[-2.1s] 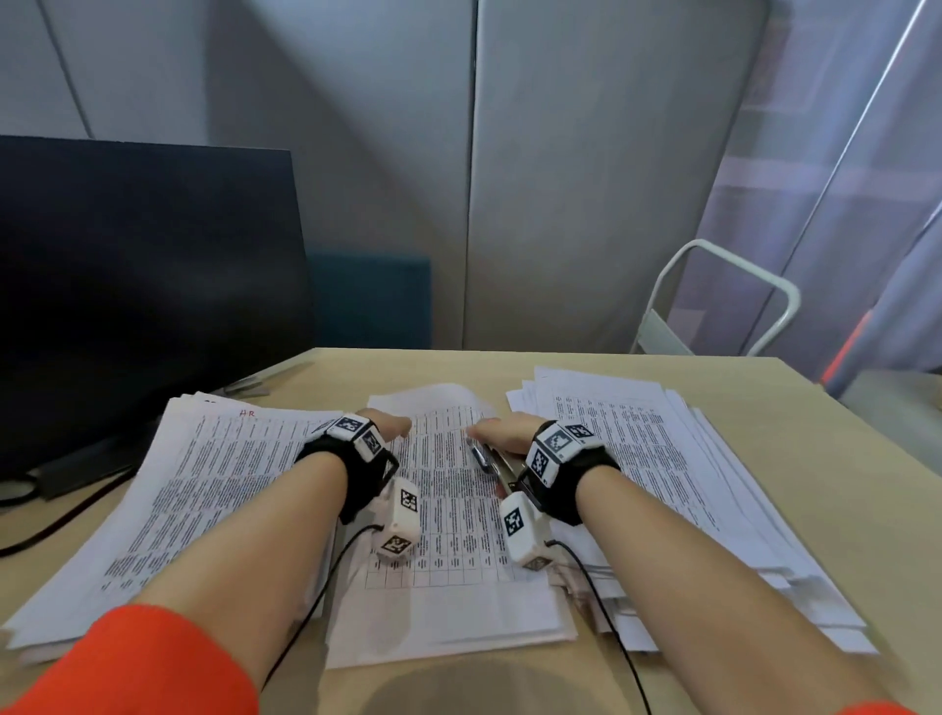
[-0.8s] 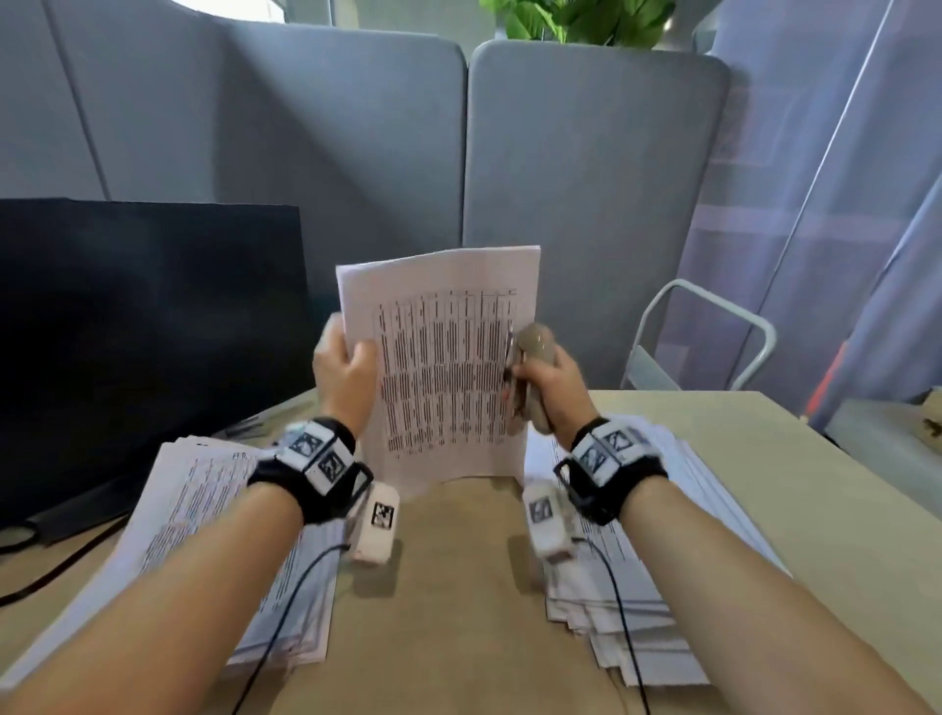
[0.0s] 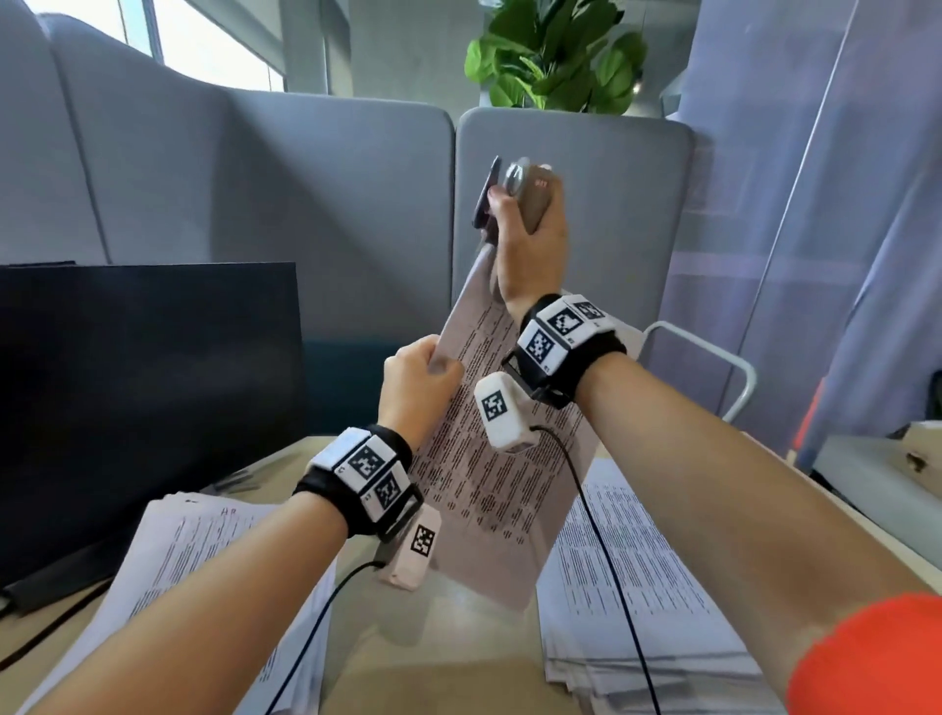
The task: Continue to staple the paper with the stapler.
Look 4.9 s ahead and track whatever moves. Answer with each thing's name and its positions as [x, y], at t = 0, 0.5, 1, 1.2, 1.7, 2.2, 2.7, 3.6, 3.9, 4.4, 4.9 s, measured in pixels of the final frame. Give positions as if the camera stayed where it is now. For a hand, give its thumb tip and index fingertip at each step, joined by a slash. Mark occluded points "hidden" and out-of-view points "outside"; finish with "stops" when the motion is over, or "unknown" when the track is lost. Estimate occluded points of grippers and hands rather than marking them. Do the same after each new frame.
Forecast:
grey metal stapler: [512, 195] [629, 233] [787, 565] [785, 575] [799, 581] [814, 587] stops
thin set of printed sheets: [493, 457] [527, 451] [619, 550] [612, 566] hidden hidden hidden hidden hidden hidden hidden
stack of printed papers: [626, 575] [626, 575] [626, 575] [626, 575] [691, 543] [604, 451] [459, 407] [503, 392] [431, 499] [456, 631] [458, 562]
left hand: [446, 360]/[449, 376] [464, 372]/[475, 372] [535, 498]/[550, 494] [542, 513]/[517, 514] [534, 527]/[520, 520] [468, 405]/[461, 390] [407, 382]/[390, 357] [379, 428]/[382, 441] [307, 440]/[307, 420] [338, 494]/[346, 489] [341, 462]/[348, 444]
right hand: [495, 187]/[510, 177] [625, 193]/[613, 218] [780, 564]/[787, 571] [756, 523]/[767, 538] [643, 537]/[642, 527] [575, 443]/[581, 433] [488, 401]/[504, 377] [521, 388]/[536, 399] [565, 453]/[571, 429] [540, 522]/[556, 486] [533, 493]/[549, 461]

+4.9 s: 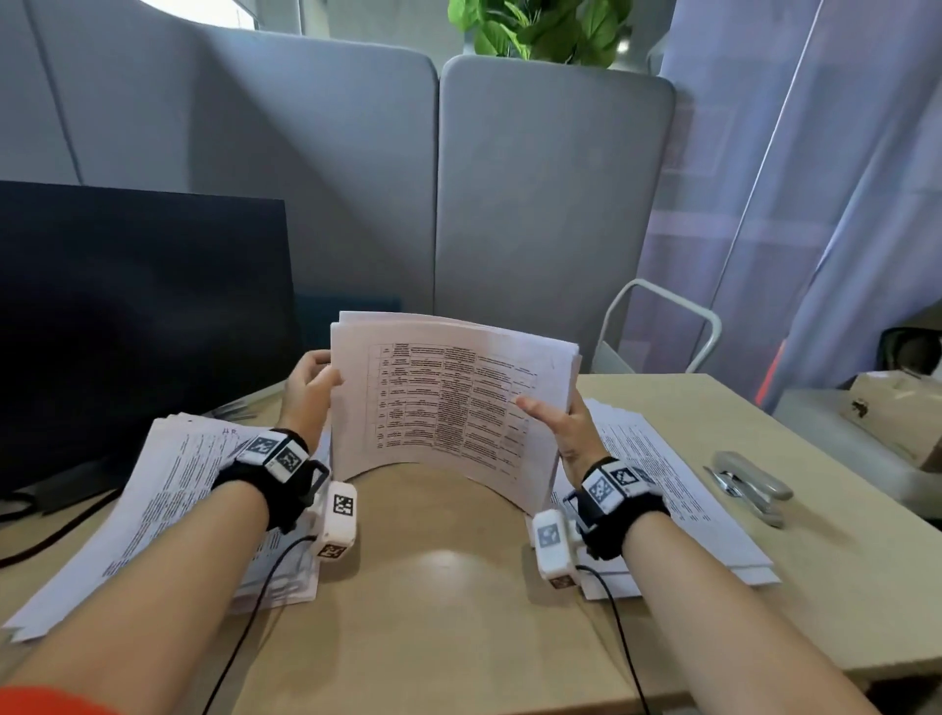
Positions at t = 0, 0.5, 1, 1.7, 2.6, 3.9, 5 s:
stack of printed papers: [449, 401] [455, 408] [432, 366] [454, 359] [429, 404] stops
stack of printed papers: [662, 486] [662, 486] [662, 486] [662, 486] [608, 484] [613, 298] [593, 301]
left hand: [339, 374]/[344, 359] [342, 344]/[338, 310] [333, 324]/[340, 324] [418, 357]/[422, 386] [484, 436]/[472, 430] [546, 289]/[546, 268] [525, 301]/[517, 303]
right hand: [512, 398]/[527, 376] [534, 368]/[560, 312] [493, 355]/[501, 347] [482, 399]/[489, 380] [622, 458]/[645, 451] [643, 303]/[643, 295] [636, 371]/[621, 388]

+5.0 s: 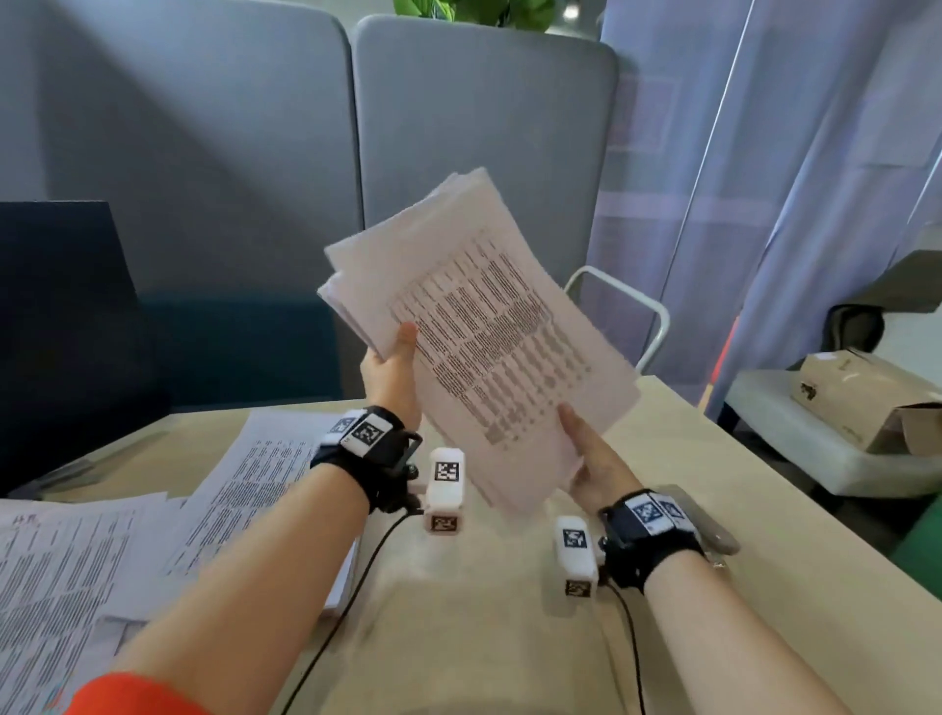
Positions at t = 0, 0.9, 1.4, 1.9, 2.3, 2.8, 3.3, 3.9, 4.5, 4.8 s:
stack of printed papers: [258, 486] [258, 486] [258, 486] [258, 486] [258, 486] [258, 486] [258, 486] [247, 515] [260, 360] [288, 396]
stack of printed papers: [483, 336] [539, 394] [525, 388] [506, 389] [504, 414] [305, 455] [252, 507] [262, 498] hidden hidden
left hand: [416, 326]/[411, 326] [421, 380]/[419, 351] [426, 358]/[417, 343] [423, 368]/[425, 354] [433, 419]/[432, 411] [214, 476]/[226, 477] [192, 525]/[183, 521] [250, 472]/[232, 474] [228, 357]/[211, 322] [257, 379]/[260, 364]
right hand: [557, 404]/[547, 418] [631, 399]/[623, 380] [598, 378]/[600, 376] [599, 413]/[629, 422] [527, 450]/[525, 442] [359, 467]/[357, 452] [324, 512]/[333, 509] [332, 512]/[358, 508] [355, 358]/[365, 338] [351, 398]/[374, 359]

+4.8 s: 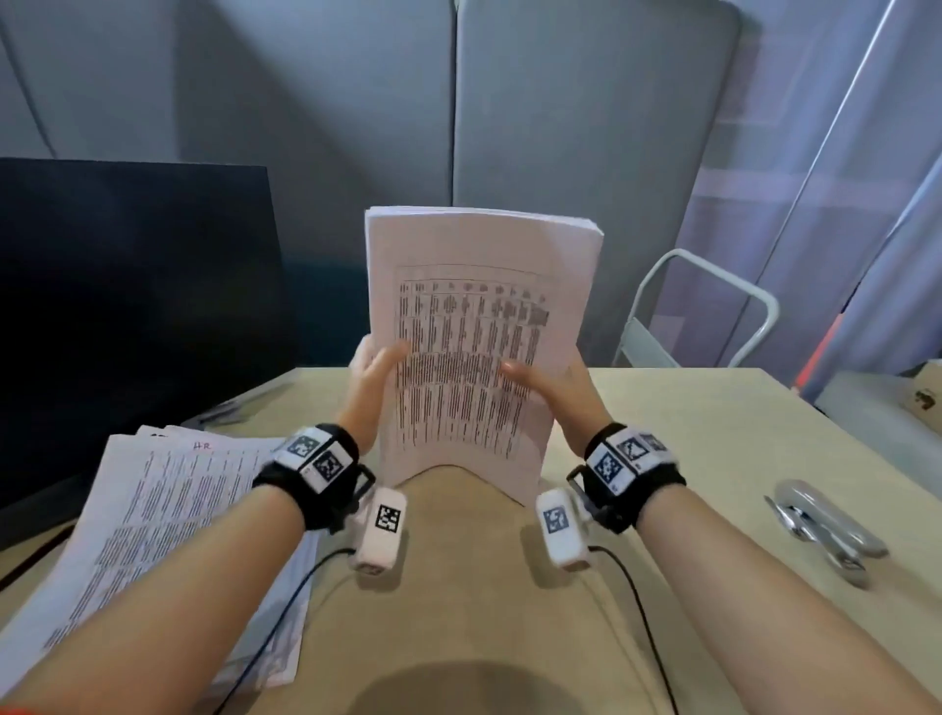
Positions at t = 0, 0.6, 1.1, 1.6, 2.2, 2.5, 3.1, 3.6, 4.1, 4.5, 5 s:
stack of printed papers: [474, 354] [491, 348] [480, 450] [498, 330] [490, 347] [481, 417] [450, 457] stops
paper stack with red lettering: [147, 545] [147, 545] [147, 545] [147, 545] [147, 545] [147, 545] [147, 545] [172, 582] [204, 564] [201, 542] [211, 546]
left hand: [420, 338]/[410, 325] [430, 405]/[436, 394] [430, 462]/[421, 471] [429, 377]/[421, 358] [419, 418]/[412, 398] [426, 442]/[426, 442] [190, 439]/[157, 464] [149, 565]/[137, 552] [170, 561]/[180, 560] [148, 509]/[160, 523] [194, 512]/[218, 501]
right hand: [500, 363]/[515, 328] [509, 405]/[520, 388] [497, 454]/[519, 463] [541, 391]/[545, 359] [535, 428]/[540, 388] [529, 451]/[532, 445] [413, 453]/[430, 459] [281, 545]/[317, 538] [270, 659]/[246, 554] [307, 495]/[309, 512] [301, 537]/[302, 536]

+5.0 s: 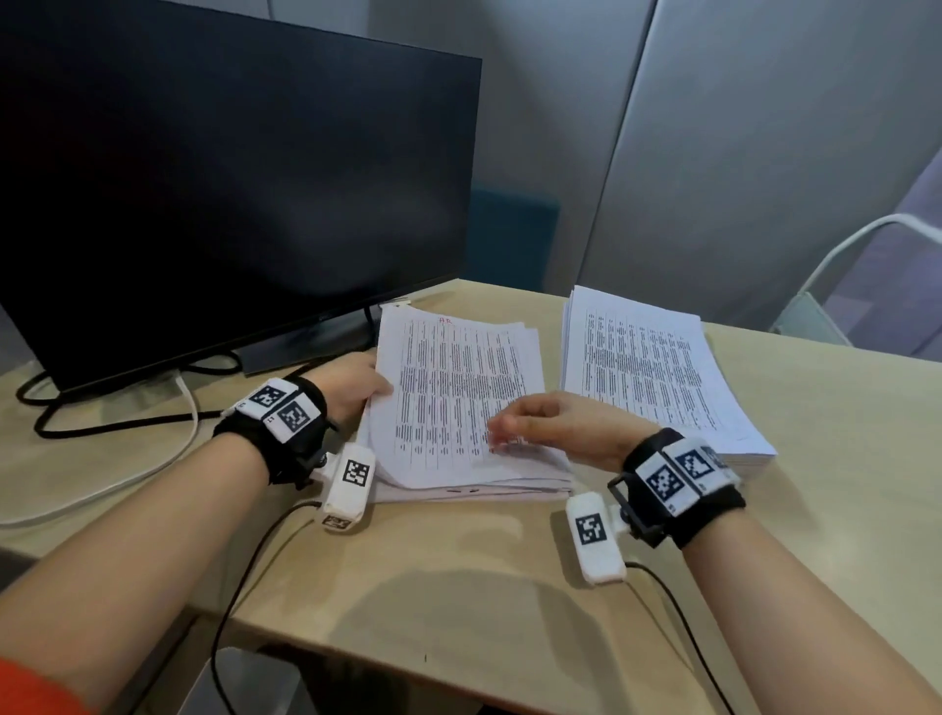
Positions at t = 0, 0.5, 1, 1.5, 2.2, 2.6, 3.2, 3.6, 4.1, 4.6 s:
paper stack with red lettering: [456, 401] [465, 212] [635, 244] [518, 334] [495, 233] [441, 361] [595, 324] [559, 301] [638, 266] [614, 332]
left hand: [393, 380]/[409, 377] [369, 278]/[380, 242] [411, 388]/[395, 370] [394, 341]/[405, 353] [386, 228]/[409, 207] [377, 335]/[376, 347] [395, 379]/[375, 370] [386, 287]/[411, 325] [364, 304]/[374, 281] [476, 250]/[481, 239]
right hand: [499, 420]/[488, 422] [522, 281]/[525, 262] [636, 309]/[646, 301] [563, 361]/[568, 350] [540, 291]/[542, 276] [556, 352]/[548, 336] [601, 386]/[606, 381] [582, 368]/[574, 361] [646, 347]/[652, 325] [675, 375]/[656, 365]

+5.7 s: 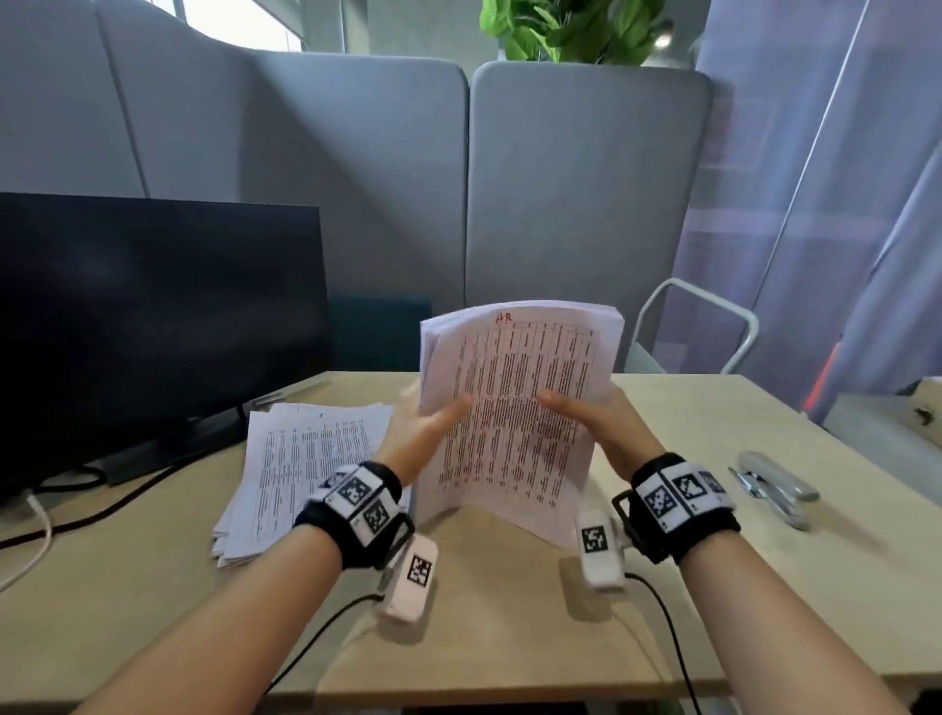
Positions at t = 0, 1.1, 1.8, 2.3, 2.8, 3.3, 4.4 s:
paper stack with red lettering: [512, 417] [489, 335] [461, 384] stops
paper stack marked IT: [302, 472] [302, 472] [302, 472] [304, 427] [237, 278] [272, 316] [284, 295]
left hand: [467, 395]/[471, 384] [429, 347]/[427, 352] [359, 387]/[366, 391] [282, 454]/[261, 457] [229, 312]/[225, 289] [269, 389]/[275, 380] [285, 370]/[296, 358]
right hand: [536, 392]/[540, 371] [540, 360]/[540, 354] [482, 373]/[491, 368] [347, 441]/[360, 441] [358, 321]/[365, 310] [348, 370]/[355, 358] [414, 299]/[424, 302]

